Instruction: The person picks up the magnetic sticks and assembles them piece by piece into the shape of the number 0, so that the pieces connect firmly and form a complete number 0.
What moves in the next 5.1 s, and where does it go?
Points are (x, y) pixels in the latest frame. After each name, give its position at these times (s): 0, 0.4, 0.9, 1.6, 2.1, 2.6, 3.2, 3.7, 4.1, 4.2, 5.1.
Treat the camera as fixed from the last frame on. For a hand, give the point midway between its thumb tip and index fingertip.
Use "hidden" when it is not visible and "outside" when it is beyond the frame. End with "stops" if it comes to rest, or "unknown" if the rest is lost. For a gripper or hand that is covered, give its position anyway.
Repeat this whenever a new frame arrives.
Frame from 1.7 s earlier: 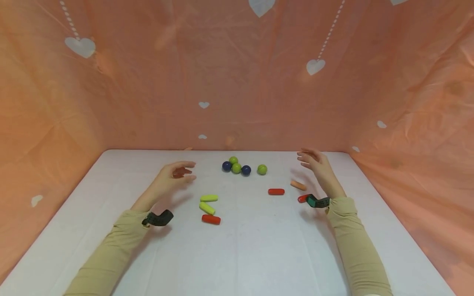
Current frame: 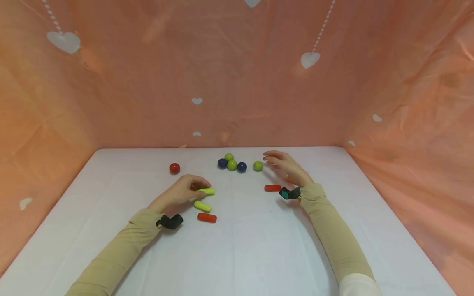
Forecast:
yellow-green magnetic stick: (207, 192) (209, 189) (210, 189) (220, 179) (230, 178) (233, 182) stops
green magnetic ball: (258, 166) (258, 166) (259, 167) (258, 163) (248, 176) (245, 181) stops
left hand: (206, 192) (207, 190) (207, 189) (216, 179) (225, 177) (228, 181) (226, 181) (209, 172) (178, 157) (173, 158) (175, 169)
right hand: (263, 157) (256, 163) (254, 166) (253, 164) (244, 175) (240, 179) (240, 179) (239, 181) stops

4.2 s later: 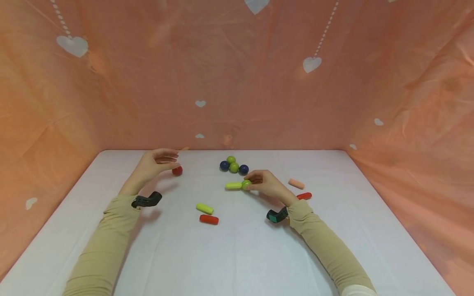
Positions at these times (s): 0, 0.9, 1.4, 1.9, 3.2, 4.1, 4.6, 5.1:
yellow-green magnetic stick: (205, 209) (205, 209) (205, 209) (205, 209) (205, 209) (205, 209) (206, 208) (208, 195)
red magnetic ball: (177, 170) (178, 170) (195, 174) (213, 181) (223, 184) stops
left hand: (176, 159) (178, 170) (194, 175) (212, 182) (210, 180) (202, 204) (206, 208) (207, 198)

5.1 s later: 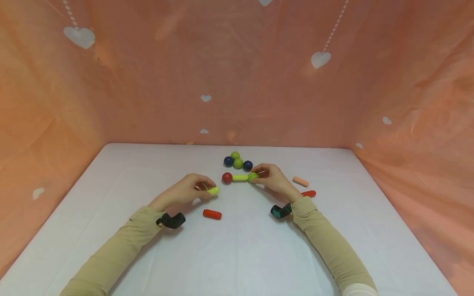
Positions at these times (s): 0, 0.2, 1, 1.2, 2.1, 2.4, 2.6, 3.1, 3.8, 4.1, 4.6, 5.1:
yellow-green magnetic stick: (212, 191) (216, 192) (225, 190) stops
blue magnetic ball: (247, 165) (247, 165) (247, 165) (247, 165) (247, 165) (247, 165) (247, 165) (247, 165) (251, 162) (250, 166) (241, 189) (233, 198)
left hand: (211, 193) (215, 191) (223, 191) stops
right hand: (249, 177) (248, 177) (249, 176) (249, 177) (249, 176) (253, 168) (252, 162) (247, 162) (247, 162) (246, 165) (239, 188) (233, 197)

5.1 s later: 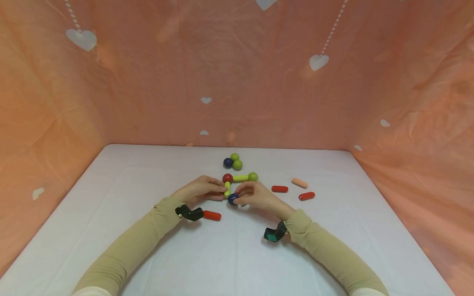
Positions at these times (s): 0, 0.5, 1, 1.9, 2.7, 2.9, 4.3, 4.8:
red magnetic stick: (212, 215) (212, 215) (212, 215) (212, 215) (212, 215) (212, 215) (221, 217) (225, 214)
left hand: (224, 190) (223, 190) (224, 190) (223, 189) (216, 189) (209, 196) (219, 216) (224, 214)
right hand: (232, 198) (229, 198) (228, 199) (247, 174) stops

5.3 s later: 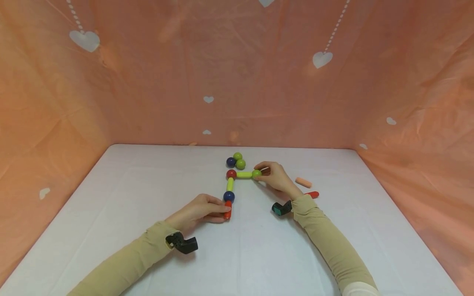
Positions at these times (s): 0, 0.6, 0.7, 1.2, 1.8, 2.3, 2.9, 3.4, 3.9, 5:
green magnetic ball: (241, 164) (241, 164) (241, 164) (238, 164) (243, 158) (249, 184) (237, 218) (232, 221) (229, 223) (228, 221)
blue magnetic ball: (231, 162) (231, 162) (231, 162) (227, 162) (210, 164) stops
right hand: (252, 173) (242, 162) (239, 162) (234, 164) (238, 157) (247, 181) (232, 218) (229, 222) (228, 222) (293, 189)

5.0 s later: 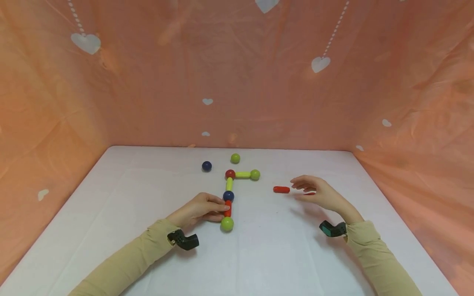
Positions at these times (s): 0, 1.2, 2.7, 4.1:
red magnetic stick: (309, 194) (290, 194) (243, 220) (241, 223)
right hand: (291, 191) (285, 196) (237, 222) (240, 205)

